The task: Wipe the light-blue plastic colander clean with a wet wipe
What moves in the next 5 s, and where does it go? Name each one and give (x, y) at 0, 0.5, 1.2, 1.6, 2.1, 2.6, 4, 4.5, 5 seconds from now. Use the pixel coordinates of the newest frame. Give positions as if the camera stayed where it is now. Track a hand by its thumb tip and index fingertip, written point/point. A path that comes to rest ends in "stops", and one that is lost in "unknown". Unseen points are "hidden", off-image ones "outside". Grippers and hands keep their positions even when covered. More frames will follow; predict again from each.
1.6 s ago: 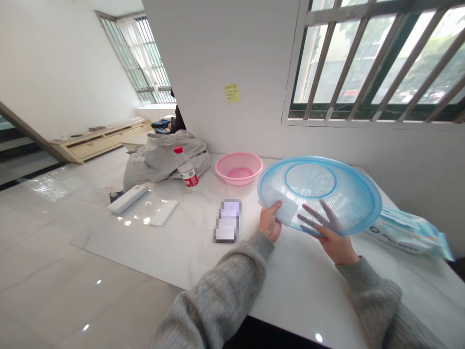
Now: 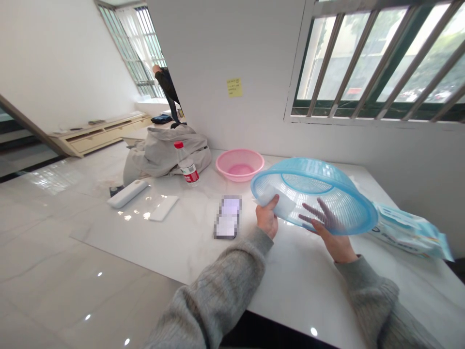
light-blue plastic colander: (314, 196) (317, 196) (313, 185) (316, 188) (321, 188) (317, 189) (316, 187) (317, 186) (315, 190)
white wet wipe: (272, 198) (277, 202) (282, 208) (285, 209) (291, 213) (285, 211) (289, 211) (288, 209) (284, 210)
left hand: (279, 195)/(272, 191) (280, 194)/(273, 191) (285, 200)/(278, 198) (287, 200)/(279, 197) (293, 208)/(286, 202) (285, 203)/(277, 198) (286, 202)/(279, 200) (289, 204)/(283, 199) (285, 203)/(280, 199)
right hand: (314, 219)/(318, 199) (315, 219)/(319, 200) (312, 219)/(322, 199) (310, 219)/(315, 201) (310, 219)/(316, 201) (318, 218)/(323, 199) (318, 216)/(329, 197) (310, 219)/(324, 199) (306, 218)/(321, 199)

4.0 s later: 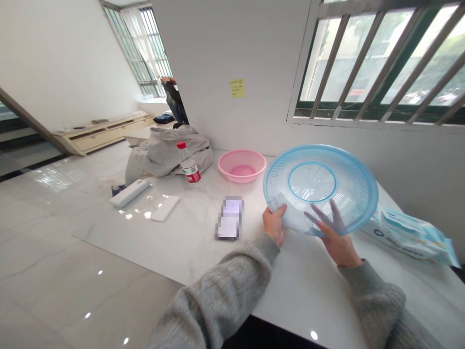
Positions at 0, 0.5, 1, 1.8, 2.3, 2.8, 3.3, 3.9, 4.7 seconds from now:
light-blue plastic colander: (319, 189) (320, 189) (318, 192) (333, 197) (333, 196) (329, 189) (332, 194) (346, 191) (341, 190)
white wet wipe: (291, 213) (290, 211) (286, 212) (292, 212) (293, 212) (293, 211) (296, 214) (300, 211) (298, 210)
left hand: (288, 204)/(281, 202) (291, 206)/(285, 201) (287, 205)/(282, 201) (291, 204)/(288, 200) (292, 204)/(289, 199) (292, 206)/(289, 203) (296, 208)/(292, 204) stops
right hand: (321, 219)/(332, 200) (313, 221)/(327, 202) (309, 221)/(324, 202) (315, 221)/(331, 202) (316, 220)/(332, 201) (311, 219)/(315, 204) (310, 217)/(307, 206) (315, 217)/(316, 206) (312, 219)/(315, 208)

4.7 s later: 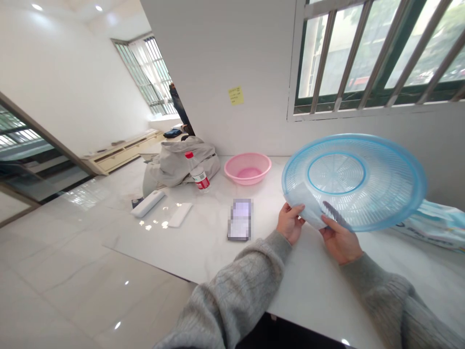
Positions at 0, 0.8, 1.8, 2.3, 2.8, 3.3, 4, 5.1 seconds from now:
light-blue plastic colander: (349, 181) (336, 183) (337, 183) (333, 186) (339, 183) (311, 183) (337, 188) (360, 191)
white wet wipe: (307, 206) (301, 207) (304, 208) (304, 207) (309, 208) (313, 205) (341, 205) (378, 211)
left hand: (306, 206)/(299, 201) (302, 207)/(294, 199) (305, 208)/(296, 199) (297, 201)/(290, 196) (312, 208)/(312, 206) (306, 205)/(300, 199) (308, 209)/(304, 204) (331, 229)/(326, 220)

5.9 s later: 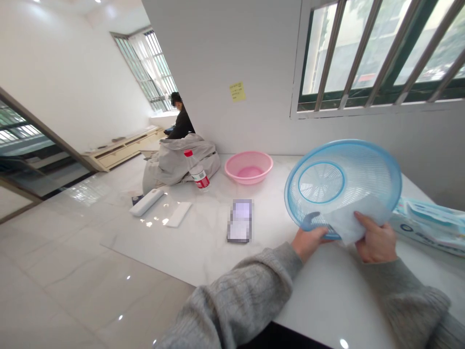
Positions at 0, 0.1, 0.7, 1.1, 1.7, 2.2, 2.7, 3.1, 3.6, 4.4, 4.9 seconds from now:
light-blue plastic colander: (342, 189) (340, 188) (352, 188) (350, 187) (357, 190) (367, 190) (357, 188) (367, 191) (368, 190) (362, 189) (363, 187)
white wet wipe: (354, 217) (351, 219) (349, 216) (344, 218) (349, 215) (357, 216) (347, 216) (348, 217) (354, 215) (341, 218) (345, 214)
left hand: (335, 229)/(323, 212) (332, 230)/(321, 211) (329, 229)/(319, 206) (330, 230)/(321, 206) (328, 229)/(320, 201) (330, 230)/(321, 202) (323, 227)/(318, 205) (332, 228)/(327, 207) (329, 225)/(318, 202) (325, 224)/(311, 198) (326, 222)/(311, 198)
right hand: (353, 212)/(363, 209) (349, 213)/(357, 211) (351, 210)/(350, 204) (341, 212)/(339, 206) (345, 210)/(346, 203) (355, 211)/(353, 202) (346, 213)/(347, 201) (346, 213)/(346, 201) (353, 212)/(360, 202) (345, 213)/(346, 202) (344, 212)/(345, 200)

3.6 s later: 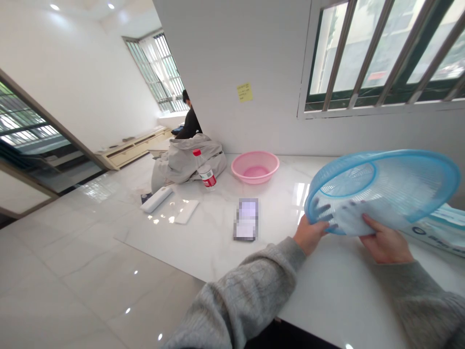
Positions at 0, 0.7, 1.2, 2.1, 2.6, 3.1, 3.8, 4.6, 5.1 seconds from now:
light-blue plastic colander: (378, 191) (371, 189) (373, 188) (369, 189) (365, 187) (359, 187) (369, 190) stops
white wet wipe: (363, 216) (349, 219) (354, 215) (367, 214) (362, 214) (359, 214) (360, 217) stops
left hand: (337, 225)/(325, 202) (333, 224)/(318, 198) (334, 222)/(318, 198) (328, 224)/(316, 200) stops
right hand: (362, 213)/(369, 203) (354, 214)/(354, 203) (353, 213)/(353, 201) (368, 209)/(372, 198) (355, 213)/(359, 200) (360, 212)/(367, 200) (357, 214)/(358, 202) (360, 214)/(363, 203) (360, 214)/(364, 203)

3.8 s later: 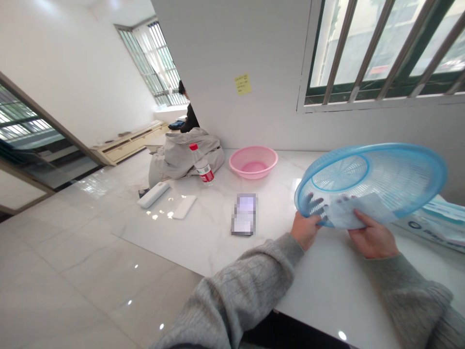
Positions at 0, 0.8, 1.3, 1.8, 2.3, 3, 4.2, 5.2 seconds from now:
light-blue plastic colander: (367, 185) (364, 186) (365, 186) (364, 187) (364, 186) (364, 182) (369, 187) (382, 184)
white wet wipe: (357, 211) (359, 211) (359, 211) (356, 213) (356, 213) (344, 213) (330, 213) (340, 213)
left hand: (327, 219)/(315, 196) (324, 220)/(313, 197) (324, 220)/(314, 197) (323, 220)/(314, 197) (324, 220)/(314, 197) (338, 221)/(332, 207) (337, 214)/(329, 201) (347, 223)/(334, 203)
right hand: (353, 209)/(355, 197) (357, 209)/(360, 198) (357, 209)/(361, 198) (353, 211)/(360, 201) (353, 210)/(359, 200) (341, 209)/(344, 202) (334, 210)/(335, 202) (335, 210)/(339, 201)

